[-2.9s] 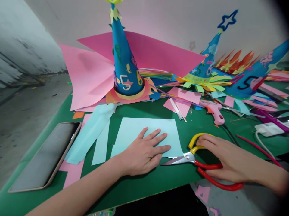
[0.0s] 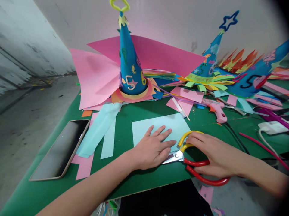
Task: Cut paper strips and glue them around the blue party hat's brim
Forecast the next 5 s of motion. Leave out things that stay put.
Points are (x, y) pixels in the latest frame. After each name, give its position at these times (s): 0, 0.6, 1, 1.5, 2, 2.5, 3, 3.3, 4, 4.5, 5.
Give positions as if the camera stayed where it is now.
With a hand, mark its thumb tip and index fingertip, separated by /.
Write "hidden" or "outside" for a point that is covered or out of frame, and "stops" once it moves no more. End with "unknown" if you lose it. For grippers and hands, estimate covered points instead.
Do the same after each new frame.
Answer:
scissors with red and yellow handles: (181, 156) (185, 157) (185, 157) (181, 158) (175, 160) (169, 161) (179, 172) (207, 132) (207, 127) stops
light blue paper sheet: (160, 132) (162, 136) (163, 136) (164, 136) (164, 136) (166, 136) (166, 134) (163, 134) (162, 132) (163, 135) (161, 133)
light blue paper strip: hidden hidden hidden hidden hidden hidden hidden hidden (169, 147) (100, 127) (95, 130)
left hand: (169, 149)/(176, 143) (152, 150)/(163, 148) unknown
right hand: (197, 165)/(185, 148) (200, 164)/(188, 149) (199, 164)/(186, 148) (195, 165)/(182, 150) (190, 168)/(178, 153) (184, 170)/(173, 154) (197, 186)/(183, 162) (216, 147)/(219, 132) (212, 139)/(219, 130) unknown

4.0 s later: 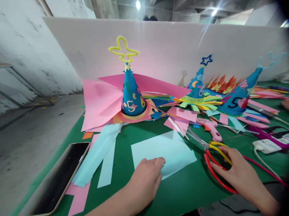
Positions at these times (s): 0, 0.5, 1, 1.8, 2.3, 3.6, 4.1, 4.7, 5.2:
scissors with red and yellow handles: (207, 146) (207, 146) (207, 145) (204, 144) stops
light blue paper sheet: (163, 154) (163, 157) (162, 154) (160, 163) (153, 150) (189, 116) stops
light blue paper strip: (169, 171) (103, 149) (105, 151) stops
light pink paper sheet: (101, 104) (101, 104) (101, 104) (101, 104) (101, 104) (99, 102) (103, 101) (117, 168) (153, 157)
left hand: (156, 173)/(161, 168) (104, 146)/(103, 138) (165, 180)/(159, 155) (158, 189)/(155, 170) (138, 172)/(149, 162) (108, 124)/(109, 118) (87, 108)/(90, 110) (127, 212)/(135, 209) (140, 199)/(145, 189)

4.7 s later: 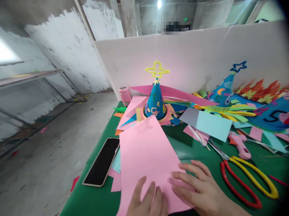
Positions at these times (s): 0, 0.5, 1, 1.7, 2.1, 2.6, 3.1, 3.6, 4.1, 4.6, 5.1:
light pink paper sheet: (148, 163) (174, 160) (173, 164) (172, 157) (171, 156) (171, 155) (170, 154) (172, 156) stops
left hand: (158, 198)/(162, 198) (163, 192)/(167, 185) (165, 203)/(170, 197) (165, 191)/(168, 179) outside/(186, 196) outside/(185, 194) outside/(185, 193) outside/(183, 194) outside/(183, 193) outside/(166, 192) outside/(148, 189)
right hand: (185, 189)/(174, 189) (211, 192)/(195, 187) (210, 210)/(197, 203) (197, 184)/(198, 188) (197, 183)/(195, 183) (196, 180)/(195, 177) (203, 175)/(200, 161) (198, 215)/(185, 192) (196, 214)/(188, 187) (197, 215)/(186, 188) outside/(186, 190)

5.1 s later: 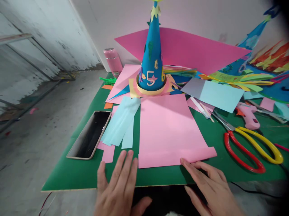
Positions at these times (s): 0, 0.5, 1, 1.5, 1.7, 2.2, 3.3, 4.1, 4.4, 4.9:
left hand: (150, 190)/(141, 161) (186, 193)/(175, 161) (179, 180)/(171, 157) (185, 182)/(181, 156) (182, 177)/(182, 158) (175, 172)/(180, 157) (189, 187)/(180, 159) (165, 187)/(165, 160) (188, 190)/(178, 159) (191, 172)/(183, 150)
right hand: (192, 184)/(185, 160) (212, 169)/(217, 148) (211, 153)/(212, 134) (211, 149)/(212, 129) (206, 171)/(201, 152) (196, 179)/(188, 155) (213, 180)/(209, 157) (189, 182)/(183, 157) (200, 179)/(195, 156) (261, 159)/(257, 143)

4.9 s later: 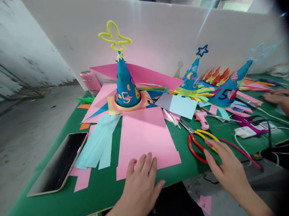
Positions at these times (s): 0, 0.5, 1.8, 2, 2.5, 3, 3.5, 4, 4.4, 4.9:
scissors with red and yellow handles: (192, 131) (196, 132) (202, 165) (197, 163) (199, 165) (199, 167) (191, 168) (183, 169) (178, 172) (172, 175)
left hand: (162, 178)/(156, 159) (159, 164)/(157, 161) (155, 155)/(156, 160) (156, 155)/(158, 156) (168, 165)/(176, 157) (167, 167)/(176, 157) (167, 167)/(176, 156) (168, 167)/(176, 157) (160, 160)/(168, 154) (154, 162)/(161, 154)
right hand: (208, 153)/(205, 141) (209, 140)/(205, 138) (221, 174)/(204, 156) (214, 172)/(200, 155) (215, 171)/(201, 154) (214, 173)/(198, 156) (207, 175)/(193, 158) (198, 178)/(185, 160) (194, 181)/(179, 164) (187, 182)/(175, 165)

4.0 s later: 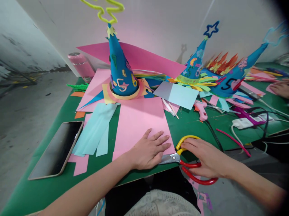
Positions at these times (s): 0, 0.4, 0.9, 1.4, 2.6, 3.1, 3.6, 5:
scissors with red and yellow handles: (177, 157) (172, 160) (166, 162) (174, 163) (203, 150) (199, 157) (180, 164) (168, 166)
left hand: (163, 155)/(172, 146) (156, 149)/(164, 143) (150, 150)/(157, 144) (154, 149)/(161, 141) (160, 155)/(158, 149) (158, 147)/(155, 148) (161, 146)/(162, 145) (151, 154)/(160, 153)
right hand: (191, 165)/(180, 149) (186, 168)/(174, 153) (180, 169)/(170, 153) (186, 171)/(177, 154) (213, 160)/(205, 145) (210, 167)/(201, 151) (193, 174)/(184, 155) (180, 174)/(171, 156)

